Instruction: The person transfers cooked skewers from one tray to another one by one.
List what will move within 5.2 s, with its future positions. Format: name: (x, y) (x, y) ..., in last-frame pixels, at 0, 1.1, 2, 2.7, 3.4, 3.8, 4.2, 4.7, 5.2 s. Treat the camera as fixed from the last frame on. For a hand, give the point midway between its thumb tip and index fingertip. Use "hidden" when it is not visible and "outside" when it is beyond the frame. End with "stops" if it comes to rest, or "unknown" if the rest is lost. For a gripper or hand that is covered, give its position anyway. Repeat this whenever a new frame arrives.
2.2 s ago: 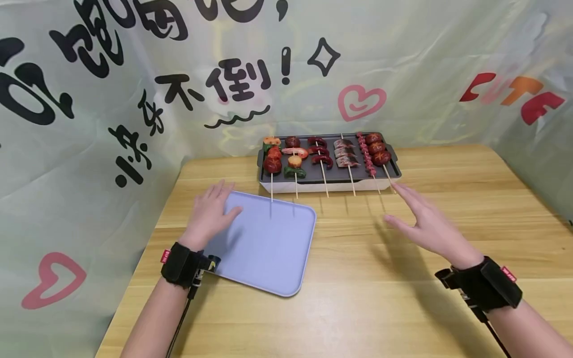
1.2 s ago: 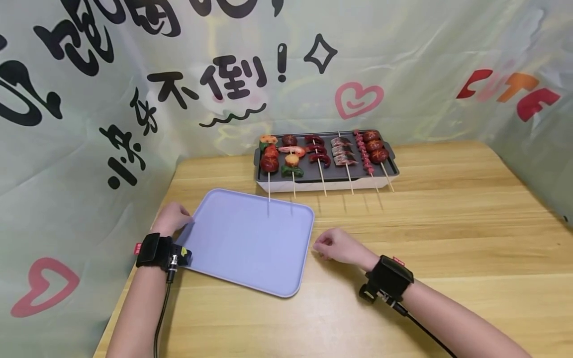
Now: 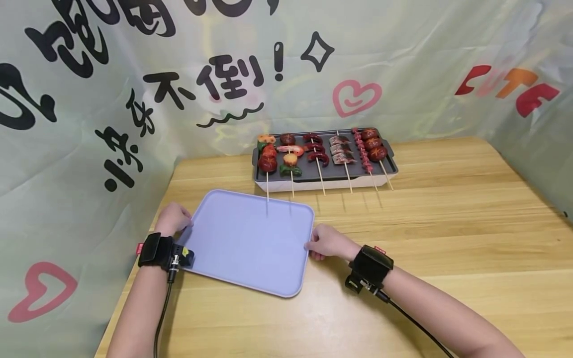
lavender plastic tray: (247, 242) (282, 241) (321, 236) (333, 233) (338, 232) stops
left hand: (193, 224) (223, 234) (257, 235) (268, 234) (272, 234) stops
right hand: (315, 251) (354, 242) (390, 231) (398, 228) (402, 227) (402, 207) (392, 183) stops

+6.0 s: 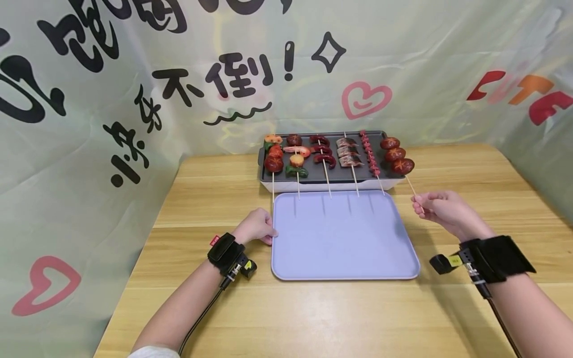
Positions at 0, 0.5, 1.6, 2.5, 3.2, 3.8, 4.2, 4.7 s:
brown mushroom skewer: (397, 156) (401, 173) (395, 211) (387, 217) stops
right hand: (419, 202) (429, 229) (422, 275) (410, 275) (412, 280) (412, 279) (422, 256) (418, 209)

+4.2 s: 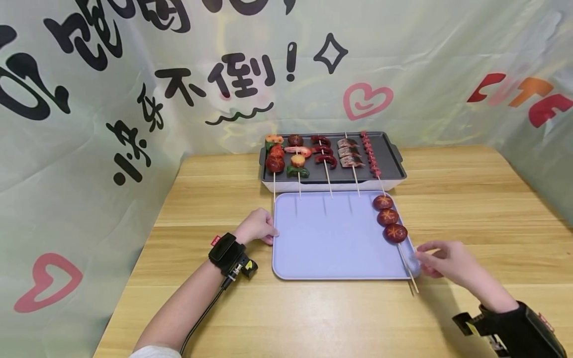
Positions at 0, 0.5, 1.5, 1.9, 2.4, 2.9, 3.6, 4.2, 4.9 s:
thin red meat skewer: (371, 156) (371, 156) (371, 156) (371, 155) (370, 156) (372, 156) (379, 159) (381, 182) (389, 209)
right hand: (423, 256) (419, 209) (390, 187) (386, 187) (385, 187) (387, 186) (394, 198) (402, 229) (407, 268)

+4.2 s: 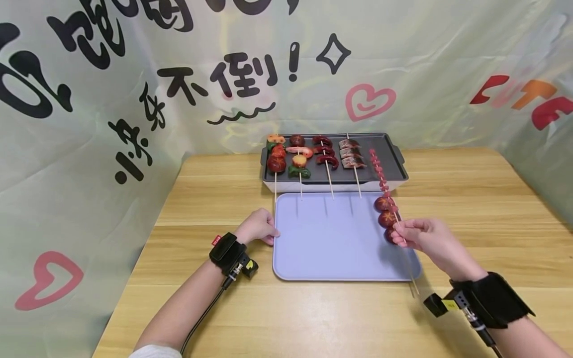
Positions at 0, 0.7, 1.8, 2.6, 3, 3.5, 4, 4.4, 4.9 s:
thin red meat skewer: (383, 183) (390, 210) (381, 228) stops
right hand: (403, 230) (408, 270) (398, 283) (401, 285) (400, 285) (399, 285) (399, 284) (404, 250) (388, 208)

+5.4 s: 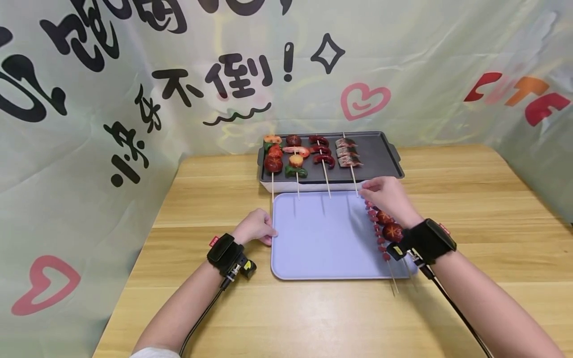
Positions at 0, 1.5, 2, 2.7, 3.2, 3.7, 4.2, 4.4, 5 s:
silver fish slice skewer: (347, 153) (346, 153) (347, 153) (347, 158) (352, 167) (357, 181) (362, 200) (365, 205) (361, 218)
right hand: (368, 191) (359, 188) (360, 185) (364, 191) (372, 207) (379, 228) (378, 255) (378, 265) (372, 277)

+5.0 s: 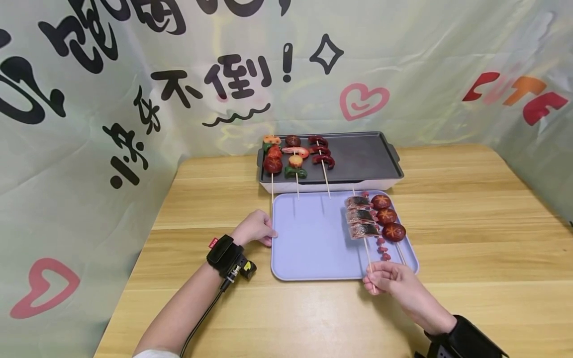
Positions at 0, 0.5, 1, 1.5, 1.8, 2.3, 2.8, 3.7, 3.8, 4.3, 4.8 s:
right hand: (372, 277) (373, 275) (373, 275) (374, 277) (373, 278) (372, 279) (372, 279) (414, 213) (415, 214) (410, 222) (407, 228)

